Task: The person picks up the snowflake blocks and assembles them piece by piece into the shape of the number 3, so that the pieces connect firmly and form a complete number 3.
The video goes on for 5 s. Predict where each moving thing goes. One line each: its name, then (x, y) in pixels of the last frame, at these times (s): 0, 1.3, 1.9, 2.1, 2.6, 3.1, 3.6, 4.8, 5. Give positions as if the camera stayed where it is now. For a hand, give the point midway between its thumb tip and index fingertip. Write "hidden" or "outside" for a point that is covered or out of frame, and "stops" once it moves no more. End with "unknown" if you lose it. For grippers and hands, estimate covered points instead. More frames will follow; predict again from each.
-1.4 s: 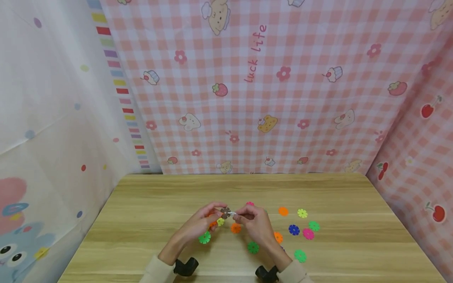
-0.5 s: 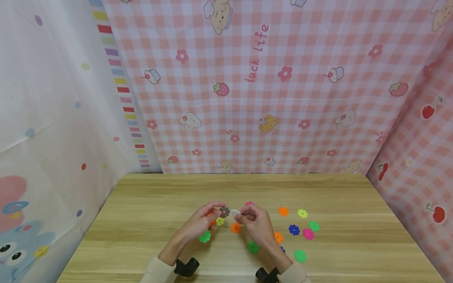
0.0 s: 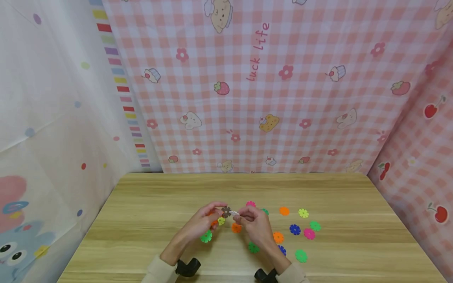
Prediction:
chain of connected snowflake blocks: (214, 223) (213, 224) (207, 223) (201, 222) (197, 224) (197, 224) (197, 225) (203, 222) (206, 222)
white snowflake block: (234, 213) (232, 213) (225, 211) (217, 210) (213, 212) (213, 213) (213, 212) (220, 207) (223, 208)
yellow snowflake block: (221, 221) (221, 221) (221, 221) (221, 221) (221, 221) (220, 220) (220, 220) (232, 209) (234, 209)
left hand: (224, 206) (223, 206) (215, 205) (209, 205) (205, 206) (206, 207) (206, 208) (212, 203) (215, 203)
right hand: (234, 213) (232, 213) (230, 212) (229, 211) (221, 215) (219, 216) (220, 217) (233, 205) (235, 205)

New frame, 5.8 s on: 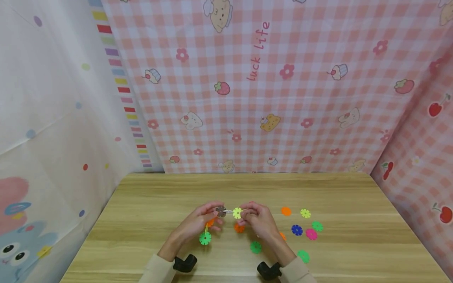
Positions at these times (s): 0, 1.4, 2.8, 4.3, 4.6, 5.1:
chain of connected snowflake blocks: (210, 223) (213, 225) (209, 229) (206, 231) stops
white snowflake block: (229, 211) (231, 213) (222, 214) (217, 214) (218, 215) (218, 218)
yellow snowflake block: (237, 213) (238, 213) (230, 213) (225, 212) (225, 213) (226, 216)
right hand: (239, 207) (239, 209) (249, 227) (257, 245) (253, 245) (252, 247)

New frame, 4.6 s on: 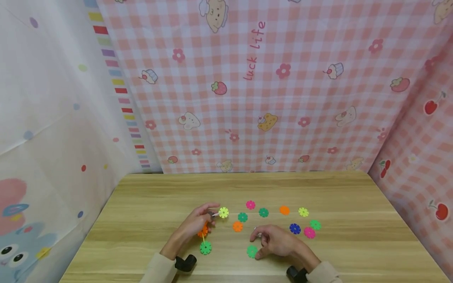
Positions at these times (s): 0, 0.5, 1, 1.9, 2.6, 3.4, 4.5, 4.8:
chain of connected snowflake blocks: (204, 231) (204, 233) (206, 236) (210, 239) (210, 239) (209, 238) (203, 241) (202, 241)
light green snowflake block: (252, 252) (253, 250) (253, 239) (241, 219) (239, 217) (235, 217) (227, 218) (226, 220)
left hand: (215, 208) (217, 209) (224, 209) (228, 210) (228, 210) (227, 208) (218, 210) (218, 212)
right hand: (251, 244) (250, 247) (253, 233) (240, 218) (239, 217) (236, 216) (238, 220) (236, 222)

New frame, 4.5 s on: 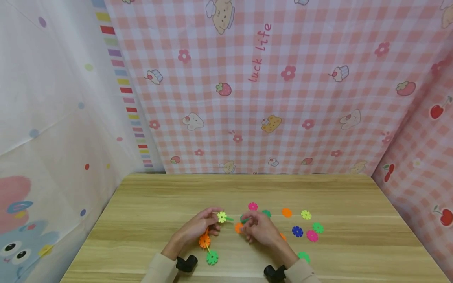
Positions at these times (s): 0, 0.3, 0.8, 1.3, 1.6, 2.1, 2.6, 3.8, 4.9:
orange snowflake block: (239, 228) (239, 228) (240, 228) (241, 229) (241, 228) (243, 220) (241, 219) stops

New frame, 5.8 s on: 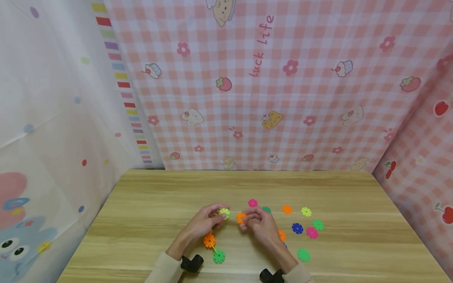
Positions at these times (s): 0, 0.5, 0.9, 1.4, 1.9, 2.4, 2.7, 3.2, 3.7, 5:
chain of connected snowflake blocks: (210, 241) (209, 241) (210, 241) (211, 240) (211, 242) (209, 242) (209, 243) (209, 245) (207, 246) (215, 250)
yellow snowflake block: (224, 213) (223, 213) (224, 213) (226, 213) (225, 214) (223, 214) (223, 216) (222, 217) (218, 216) (217, 219)
orange snowflake block: (241, 218) (241, 217) (241, 215) (240, 214) (240, 218) (238, 219) (238, 220) (236, 221) (233, 220) (231, 216)

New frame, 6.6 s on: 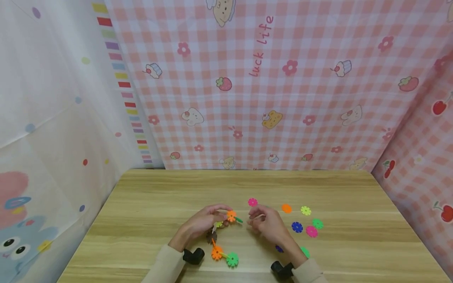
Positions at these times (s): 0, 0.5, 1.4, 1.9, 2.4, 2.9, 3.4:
orange snowflake block: (281, 234) (281, 234) (280, 234) (281, 232) (263, 221) (250, 220) (248, 222)
right hand: (247, 216) (268, 219) (275, 229) (277, 227) (262, 214) (250, 215) (248, 215)

